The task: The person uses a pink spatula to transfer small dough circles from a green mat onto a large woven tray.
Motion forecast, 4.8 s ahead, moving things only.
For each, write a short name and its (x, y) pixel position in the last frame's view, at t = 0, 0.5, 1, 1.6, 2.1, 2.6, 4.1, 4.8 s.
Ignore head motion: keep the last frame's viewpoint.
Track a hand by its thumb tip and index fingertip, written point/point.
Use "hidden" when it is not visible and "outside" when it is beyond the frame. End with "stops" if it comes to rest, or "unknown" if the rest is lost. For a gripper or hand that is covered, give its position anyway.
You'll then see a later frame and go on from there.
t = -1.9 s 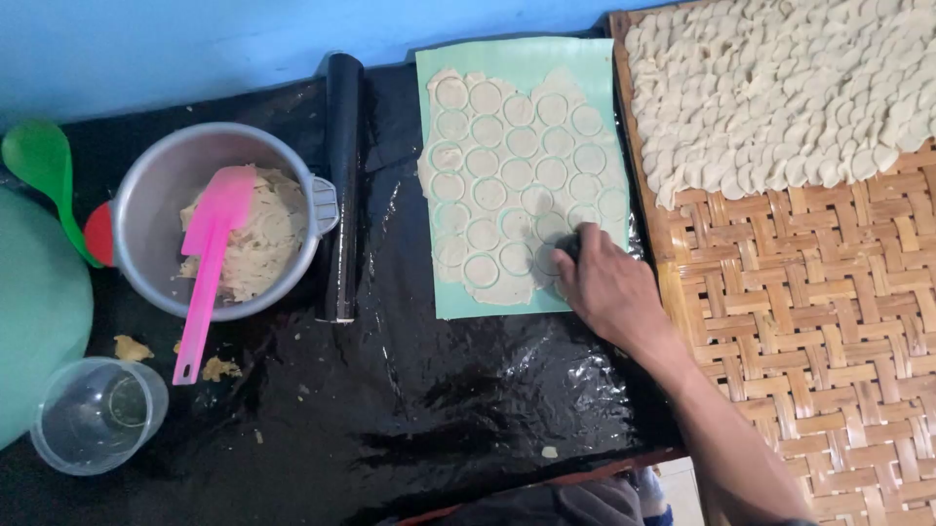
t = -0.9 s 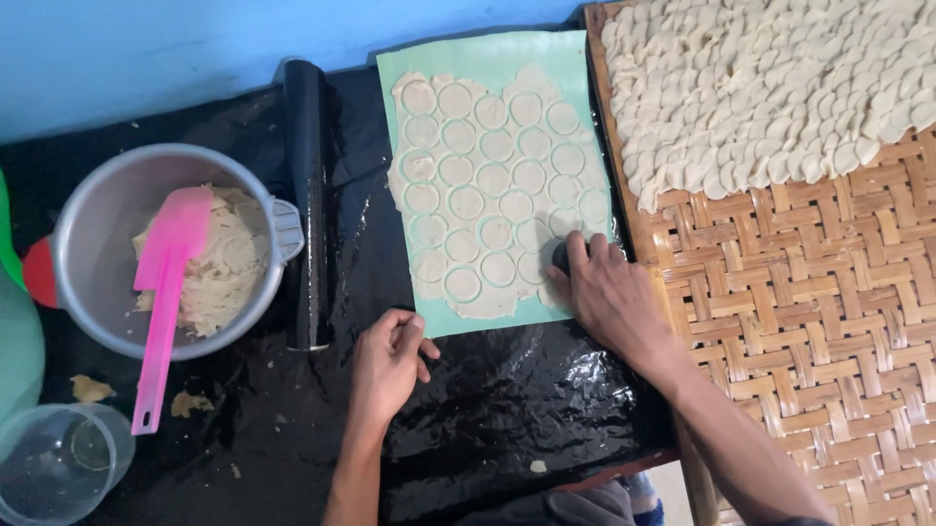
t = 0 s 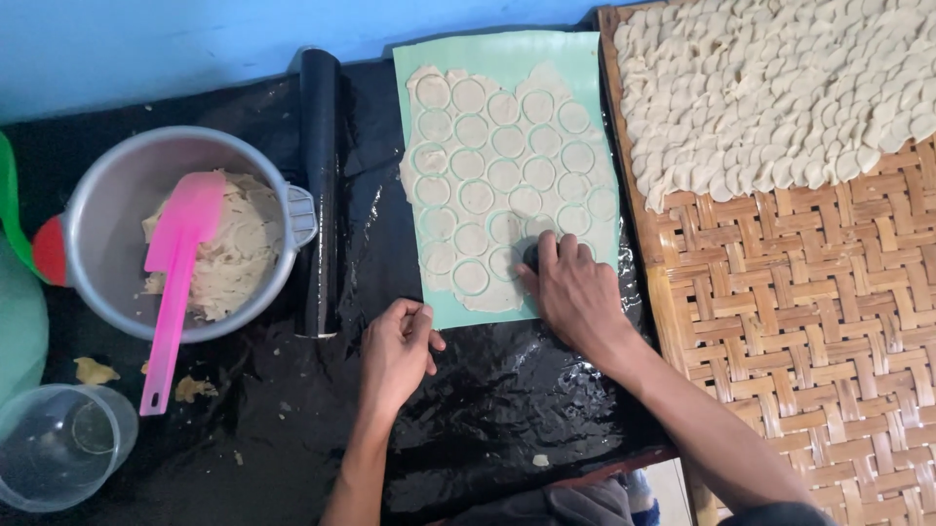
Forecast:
pink spatula: (181, 260) (181, 260) (181, 260) (181, 260) (181, 260) (181, 260) (181, 260) (343, 173)
green mat with rolled dough: (509, 177) (509, 177) (509, 177) (509, 177) (509, 177) (497, 190) (459, 256) (464, 265)
small black round cutter: (537, 257) (541, 252) (613, 241) (570, 278) (565, 279) (585, 311) (582, 107) (582, 107)
left hand: (428, 308)/(434, 319) (428, 308)/(434, 318) (430, 308)/(434, 320) (431, 308)/(436, 322) (430, 307)/(434, 320) (427, 313)/(429, 321) (380, 301)/(392, 284) (376, 300)/(399, 262)
right hand: (520, 269)/(551, 251) (536, 257)/(564, 245) (600, 250)/(634, 223) (560, 293)/(589, 265) (548, 294)/(581, 275) (574, 316)/(593, 296) (200, 272)/(178, 241) (370, 243)/(359, 227)

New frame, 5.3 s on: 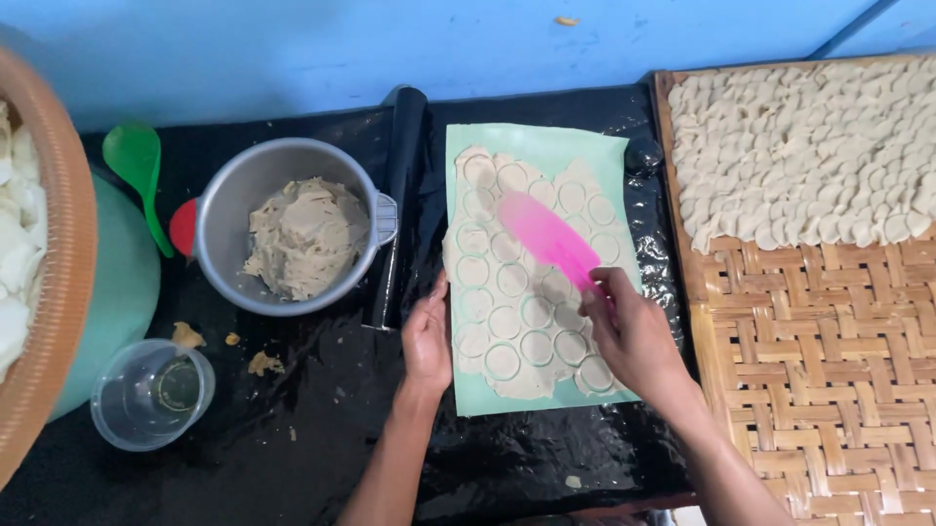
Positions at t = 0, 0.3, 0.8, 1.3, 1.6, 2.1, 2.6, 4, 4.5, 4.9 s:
pink spatula: (567, 254) (595, 264) (569, 269) (569, 272) (563, 273) (559, 271) (774, 311) (679, 279) (664, 274) (710, 278)
green mat with rolled dough: (544, 267) (550, 269) (556, 272) (558, 272) (558, 272) (566, 273) (578, 282) (585, 293) stops
small dough circle: (472, 238) (472, 238) (472, 238) (472, 238) (472, 238) (494, 230) (763, 243) (738, 255) stops
small dough circle: (572, 197) (572, 197) (572, 197) (572, 197) (572, 197) (572, 197) (572, 197) (572, 197) (608, 220) (676, 214)
left hand: (434, 294)/(463, 259) (451, 288)/(468, 254) (459, 290)/(475, 256) (459, 288)/(476, 254) (461, 286)/(478, 253) (468, 284)/(481, 251) (479, 291)/(489, 258) (482, 295)/(493, 267) stops
right hand: (590, 297)/(593, 283) (613, 310)/(616, 295) (587, 303)/(595, 288) (587, 304)/(594, 290) (581, 302)/(586, 290) (583, 301)/(575, 313) (786, 340)/(774, 347) (697, 312)/(710, 307) (684, 305)/(684, 300) (730, 316)/(727, 315)

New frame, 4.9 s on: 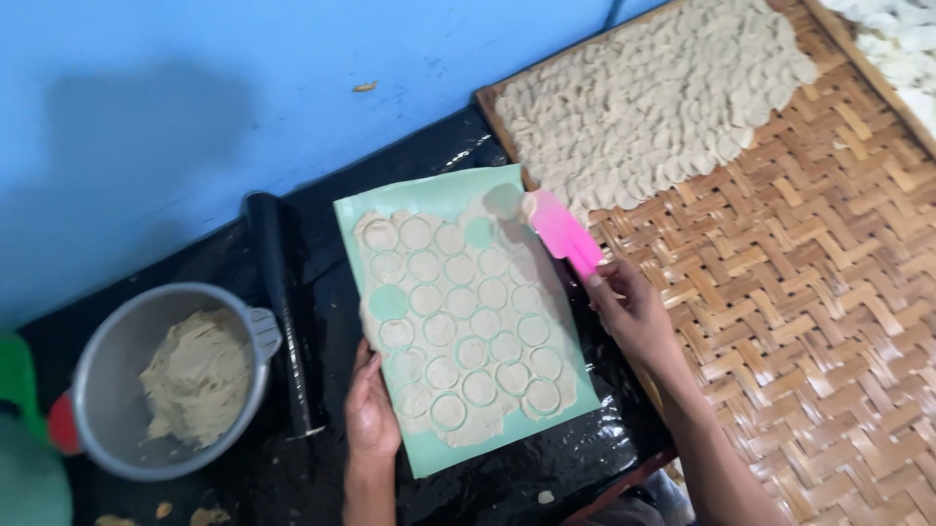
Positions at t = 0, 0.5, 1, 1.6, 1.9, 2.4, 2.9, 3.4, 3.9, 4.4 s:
pink spatula: (576, 250) (648, 261) (648, 286) (630, 304) (624, 305) (608, 296) (596, 296) (580, 300) (632, 268) (659, 258)
small dough circle: (529, 205) (614, 214) (618, 203) (618, 203) (618, 203) (618, 203) (618, 203) (618, 203) hidden hidden
small dough circle: (514, 264) (514, 264) (514, 264) (514, 264) (514, 264) (514, 264) (514, 264) (525, 267) (587, 222) (625, 210)
left hand: (374, 358)/(380, 326) (379, 357)/(385, 323) (377, 358)/(385, 322) (390, 375)/(393, 310) (382, 365)/(396, 321) (379, 366)/(391, 326) stops
right hand: (594, 281)/(595, 280) (658, 287)/(663, 287) (656, 322)/(663, 313) (642, 340)/(649, 328) (634, 344)/(640, 329) (618, 334)/(629, 318) (610, 331)/(621, 328) (597, 331)/(602, 328) (646, 310)/(643, 309) (669, 291)/(671, 291)

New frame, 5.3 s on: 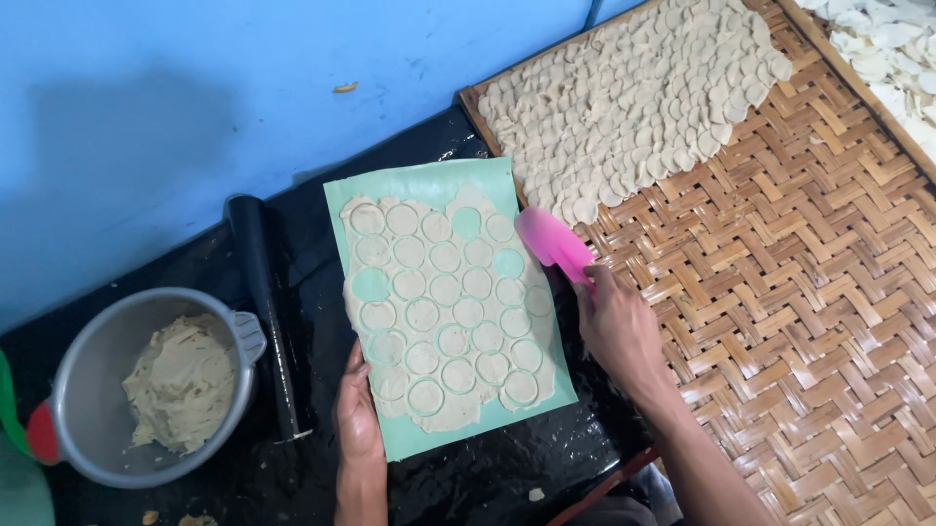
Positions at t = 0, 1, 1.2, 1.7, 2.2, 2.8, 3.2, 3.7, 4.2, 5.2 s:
pink spatula: (567, 256) (604, 239) (648, 233) (655, 242) (561, 280) (545, 272) (530, 273) (658, 243) (673, 245) (520, 283)
small dough circle: (477, 253) (477, 253) (477, 253) (477, 253) (477, 253) (477, 253) (475, 241) (631, 197) (637, 195) (612, 205)
right hand: (580, 285)/(591, 274) (622, 274)/(619, 275) (660, 268)/(660, 267) (665, 274)/(673, 265) (580, 312)/(586, 294) (559, 299)/(566, 288) (554, 301)/(549, 303) (664, 277)/(669, 273) (679, 280)/(688, 269) (533, 312)/(543, 297)

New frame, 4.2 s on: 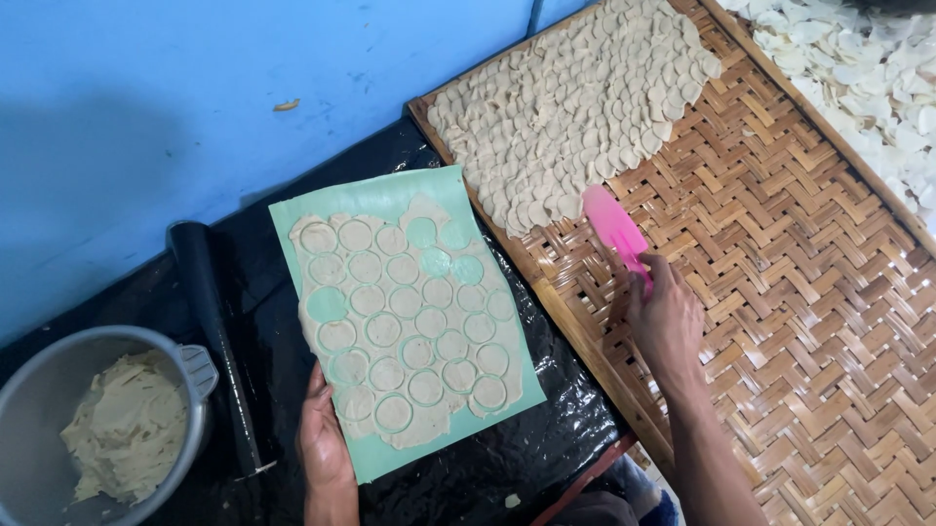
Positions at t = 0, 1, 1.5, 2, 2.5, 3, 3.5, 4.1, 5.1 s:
pink spatula: (627, 243) (482, 294) (469, 287) (456, 286) (577, 273) (585, 271) (513, 302) (510, 303) (506, 313)
small dough circle: (589, 197) (564, 209) stops
small dough circle: (402, 269) (402, 269) (402, 269) (394, 261) (532, 229) (521, 241) stops
right hand: (636, 276)/(644, 265) (496, 322)/(506, 305) (486, 316)/(494, 302) (481, 315)/(478, 309) (590, 305)/(595, 298) (597, 303)/(605, 290) (534, 337)/(540, 317) (527, 338)/(535, 323) (520, 338)/(526, 320)

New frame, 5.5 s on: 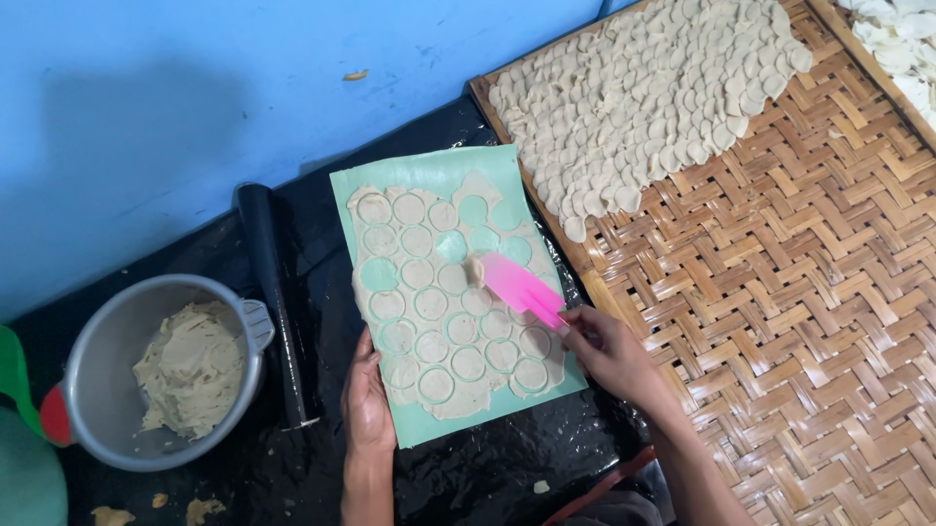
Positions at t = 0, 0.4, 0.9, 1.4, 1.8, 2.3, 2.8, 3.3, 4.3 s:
pink spatula: (538, 300) (604, 281) (636, 265) (657, 261) (531, 300) (522, 303) (506, 304) (614, 277) (663, 260)
small dough circle: (477, 270) (557, 237) (599, 216) (588, 222) (588, 222) (588, 222) (588, 222) hidden hidden
small dough circle: (452, 279) (452, 279) (452, 279) (452, 279) (452, 279) (452, 279) (449, 281) (574, 229) (604, 214)
right hand: (563, 333)/(561, 328) (622, 322)/(620, 315) (649, 299)/(649, 296) (660, 303)/(671, 287) (552, 337)/(557, 317) (541, 333)/(546, 316) (532, 336)/(531, 323) (624, 314)/(628, 305) (664, 300)/(676, 289)

